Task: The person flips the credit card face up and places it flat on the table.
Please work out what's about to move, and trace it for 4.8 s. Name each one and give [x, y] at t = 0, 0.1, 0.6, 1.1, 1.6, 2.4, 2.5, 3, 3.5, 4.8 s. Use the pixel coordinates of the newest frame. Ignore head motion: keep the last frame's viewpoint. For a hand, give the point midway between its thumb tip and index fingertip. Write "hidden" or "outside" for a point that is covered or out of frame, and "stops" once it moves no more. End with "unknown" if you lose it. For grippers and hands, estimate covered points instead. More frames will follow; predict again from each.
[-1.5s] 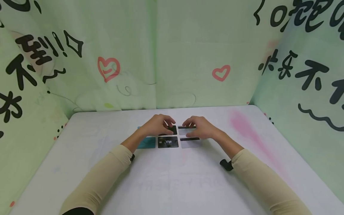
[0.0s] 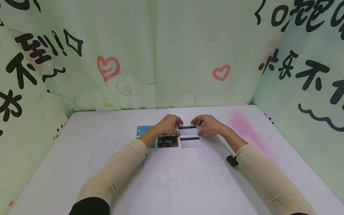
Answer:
white card with magnetic stripe: [188, 130] [188, 130] [187, 130] [187, 130] [187, 129] [187, 126] [187, 126] [188, 124] [191, 122] [195, 123]
left hand: [186, 129] [186, 129] [187, 129] [186, 129] [187, 129] [186, 126] [186, 126] [186, 123] stops
right hand: [199, 128] [199, 128] [198, 127] [197, 127] [197, 127] [197, 126] [197, 125] [198, 122] [201, 118] [199, 119]

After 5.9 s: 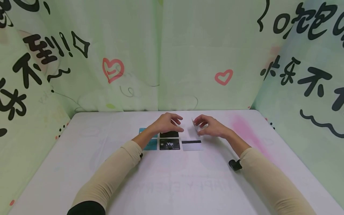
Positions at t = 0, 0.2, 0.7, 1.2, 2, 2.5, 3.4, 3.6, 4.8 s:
white card with magnetic stripe: [196, 127] [195, 127] [192, 127] [191, 127] [190, 128] [191, 130] [190, 131] stops
left hand: [187, 124] [188, 124] [189, 125] [189, 126] [189, 128] [189, 130] stops

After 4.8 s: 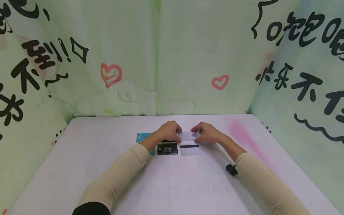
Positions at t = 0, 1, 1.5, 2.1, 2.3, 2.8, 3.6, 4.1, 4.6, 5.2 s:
left hand: [186, 135] [188, 139] [190, 146] [190, 148] [190, 148] [190, 149] [190, 148] [190, 149] [190, 148] [190, 146]
right hand: [197, 135] [200, 137] [201, 146] [201, 148] [201, 148] [201, 148] [202, 148] [201, 148] [201, 147] [203, 145]

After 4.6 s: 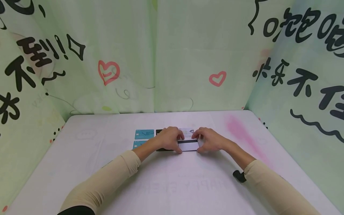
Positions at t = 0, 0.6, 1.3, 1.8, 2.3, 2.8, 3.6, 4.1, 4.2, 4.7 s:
white card with magnetic stripe: [188, 145] [189, 142] [190, 140] [192, 139] [196, 138] [201, 137] [198, 137] stops
left hand: [188, 145] [188, 143] [189, 141] [189, 139] [187, 138] stops
right hand: [199, 144] [201, 142] [202, 139] [204, 136] [206, 133] [206, 131] [203, 132] [201, 136] [201, 136] [200, 139]

